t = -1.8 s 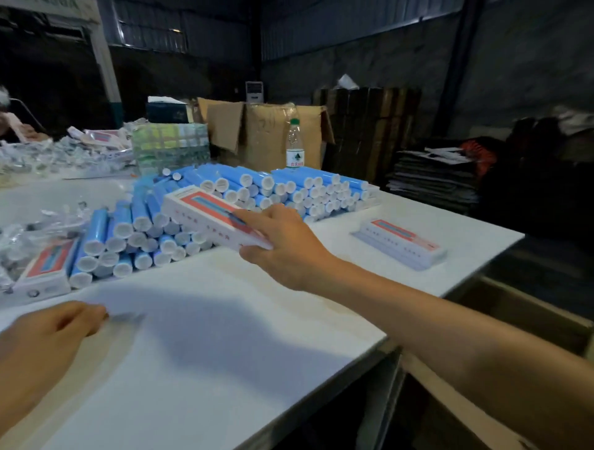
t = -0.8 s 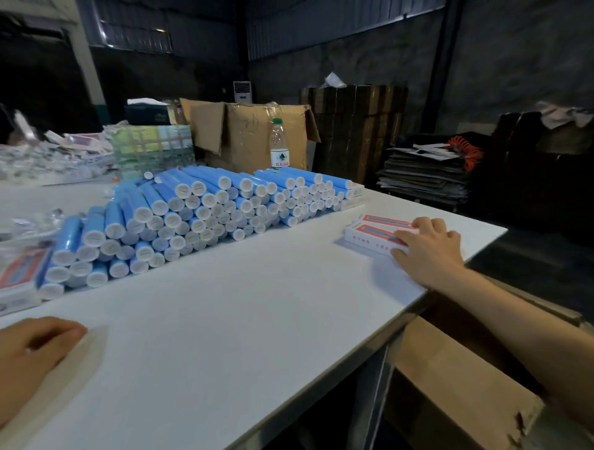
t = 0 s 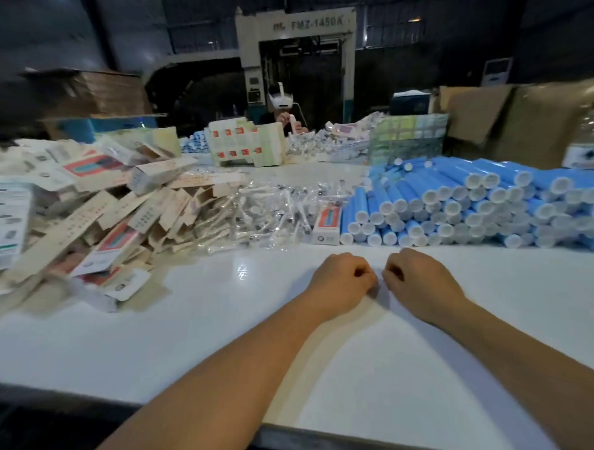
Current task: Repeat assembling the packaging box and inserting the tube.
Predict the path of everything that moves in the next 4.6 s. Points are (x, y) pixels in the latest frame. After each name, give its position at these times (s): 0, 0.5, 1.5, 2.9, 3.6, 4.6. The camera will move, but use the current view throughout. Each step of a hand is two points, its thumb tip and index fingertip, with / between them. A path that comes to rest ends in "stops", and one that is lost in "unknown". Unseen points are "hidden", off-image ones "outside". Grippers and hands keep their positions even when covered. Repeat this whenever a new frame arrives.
white and red toothbrush box: hidden hidden (336, 216) (353, 274) (351, 273) (363, 261)
blue tube: hidden hidden hidden hidden (355, 185) (453, 235)
left hand: (372, 276)/(372, 285) (174, 198)/(164, 182) (266, 207)/(280, 220) (391, 285)/(374, 255) (387, 281)/(370, 255) (397, 271)/(374, 230)
right hand: (386, 267)/(395, 281) (378, 280)/(386, 283) (412, 249)/(405, 235) (368, 178)/(369, 181) (350, 179)/(353, 177) (466, 220)/(489, 211)

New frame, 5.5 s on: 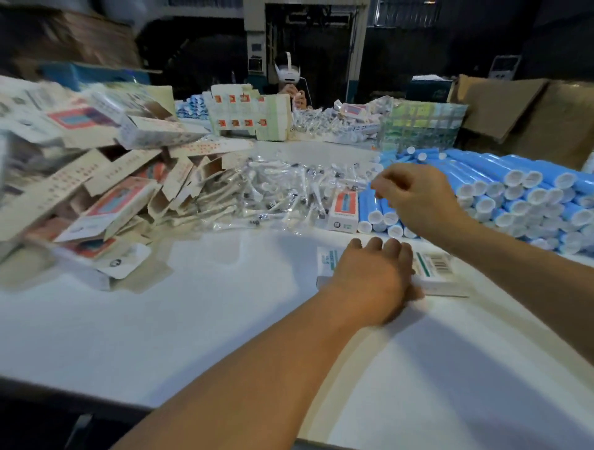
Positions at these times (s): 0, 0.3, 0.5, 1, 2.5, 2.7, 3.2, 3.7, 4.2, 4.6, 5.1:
white and red toothbrush box: (388, 271) (389, 271) (389, 271) (390, 271) (393, 245) (389, 247) (389, 255) (390, 260) (392, 263) (399, 253) (398, 270)
brush head in clear wrapper: hidden (235, 223) (225, 225) (392, 152) hidden hidden hidden hidden hidden hidden hidden
right hand: (376, 178)/(373, 192) (259, 214)/(261, 218) (249, 223)/(249, 227) (389, 166)/(399, 99) (481, 238)/(481, 245) (471, 243)/(458, 241) (465, 254)/(461, 259) (461, 249)/(449, 240) (468, 248)/(451, 258) (487, 224)/(493, 225) (463, 256)/(448, 253)

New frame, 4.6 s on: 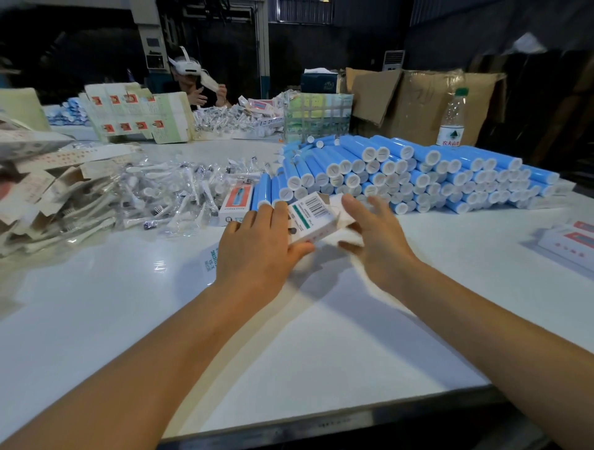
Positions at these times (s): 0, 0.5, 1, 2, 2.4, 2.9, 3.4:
white and red toothbrush box: (274, 236) (275, 252) (267, 253) (268, 250) (258, 244) (254, 247) (251, 250)
left hand: (311, 237)/(280, 195) (330, 257)/(296, 209) (322, 253)/(289, 221) (318, 256)/(286, 222) (305, 252)/(276, 213) (315, 241)/(287, 195) (312, 242)/(282, 199)
right hand: (340, 196)/(354, 197) (330, 228)/(319, 228) (315, 223)/(306, 216) (334, 225)/(320, 201) (323, 218)/(321, 216) (320, 224)/(325, 230) (320, 231)/(327, 241)

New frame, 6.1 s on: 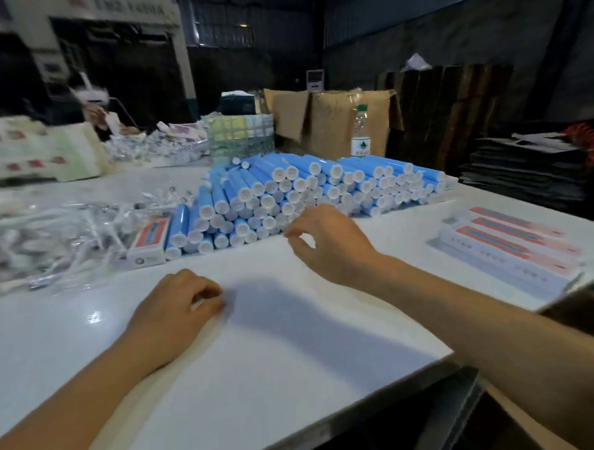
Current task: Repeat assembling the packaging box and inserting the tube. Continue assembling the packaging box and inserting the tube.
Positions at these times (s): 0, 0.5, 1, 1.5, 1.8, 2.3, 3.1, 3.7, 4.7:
white and red toothbrush box: hidden outside outside outside outside (181, 255) (187, 302) (182, 310) (188, 306)
left hand: (225, 295)/(228, 291) (219, 295)/(220, 294) outside outside outside (192, 278)/(189, 255) (240, 312)/(213, 244) (231, 296)/(210, 265) (239, 295)/(218, 267)
right hand: (292, 233)/(288, 237) (218, 278)/(218, 292) unknown

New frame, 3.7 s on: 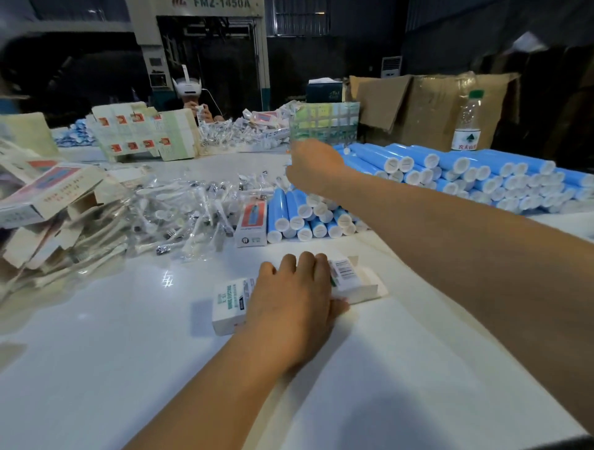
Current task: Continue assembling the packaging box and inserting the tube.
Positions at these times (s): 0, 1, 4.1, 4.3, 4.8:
white and red toothbrush box: (292, 295) (296, 291) (299, 284) (298, 284) (290, 272)
brush head in clear wrapper: hidden hidden (302, 176) (408, 215) (378, 226)
left hand: (347, 289)/(324, 254) (354, 290)/(328, 256) (340, 279)/(316, 245) (353, 273)/(325, 236) (347, 266)/(310, 236)
right hand: (297, 164)/(296, 162) (327, 147)/(339, 153) (304, 151)/(300, 148) (415, 199)/(415, 190) (388, 213)/(398, 206)

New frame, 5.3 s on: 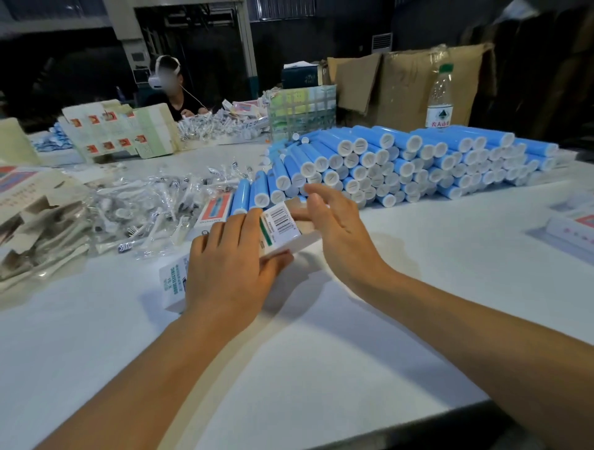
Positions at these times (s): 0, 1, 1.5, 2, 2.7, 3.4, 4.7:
white and red toothbrush box: (237, 254) (224, 260) (229, 267) (231, 263) (232, 271) (230, 265) (223, 272)
left hand: (292, 245)/(253, 216) (277, 256)/(246, 215) (285, 258)/(248, 229) (283, 247)/(246, 207) (271, 257)/(253, 229) (280, 257)/(245, 222) (278, 259)/(245, 218)
right hand: (306, 193)/(293, 194) (289, 230)/(303, 186) (296, 229)/(280, 232) (283, 225)/(321, 189) (290, 237)/(281, 233) (294, 229)/(276, 231) (293, 235)/(290, 246)

